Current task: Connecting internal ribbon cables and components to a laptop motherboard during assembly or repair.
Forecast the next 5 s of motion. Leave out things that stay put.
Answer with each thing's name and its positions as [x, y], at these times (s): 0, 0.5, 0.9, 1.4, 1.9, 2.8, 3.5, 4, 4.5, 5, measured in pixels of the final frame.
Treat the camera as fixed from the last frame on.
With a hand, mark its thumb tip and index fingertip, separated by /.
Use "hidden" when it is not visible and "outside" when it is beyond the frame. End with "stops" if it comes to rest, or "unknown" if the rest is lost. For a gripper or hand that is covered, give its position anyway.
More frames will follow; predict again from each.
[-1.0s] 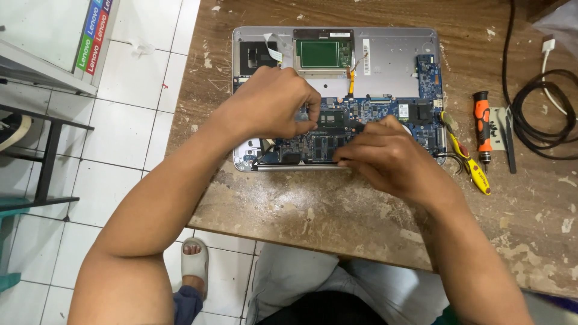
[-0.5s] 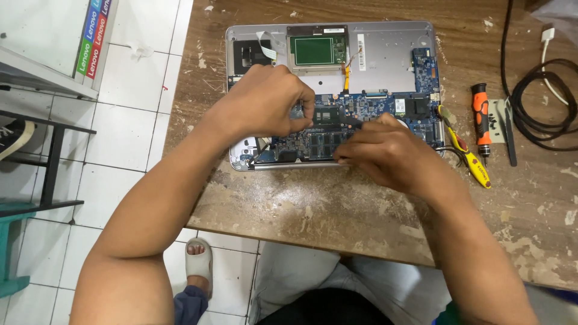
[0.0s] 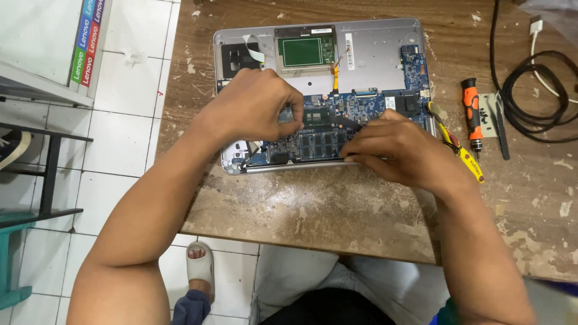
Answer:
left hand: [293, 126]/[290, 126] [294, 120]/[290, 122] [305, 105]/[303, 106] [310, 103]/[305, 103] stops
right hand: [351, 160]/[341, 160] [346, 126]/[341, 124] [332, 135]/[330, 130] [304, 141]/[299, 139] [298, 156]/[295, 154] [331, 165]/[323, 159] [341, 162]/[334, 156] [319, 153]/[318, 144] [345, 124]/[346, 120] [313, 141]/[311, 134]

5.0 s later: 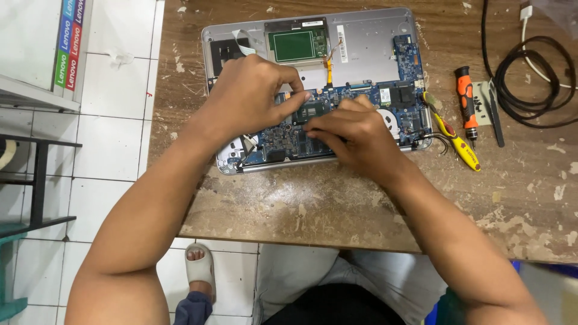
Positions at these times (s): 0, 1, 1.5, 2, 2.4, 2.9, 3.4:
right hand: [309, 137]/[307, 129] [302, 163]/[297, 155] [342, 153]/[332, 143] [345, 160]/[335, 151] [316, 156]/[308, 159] [328, 164]/[319, 154] [341, 143]/[338, 134]

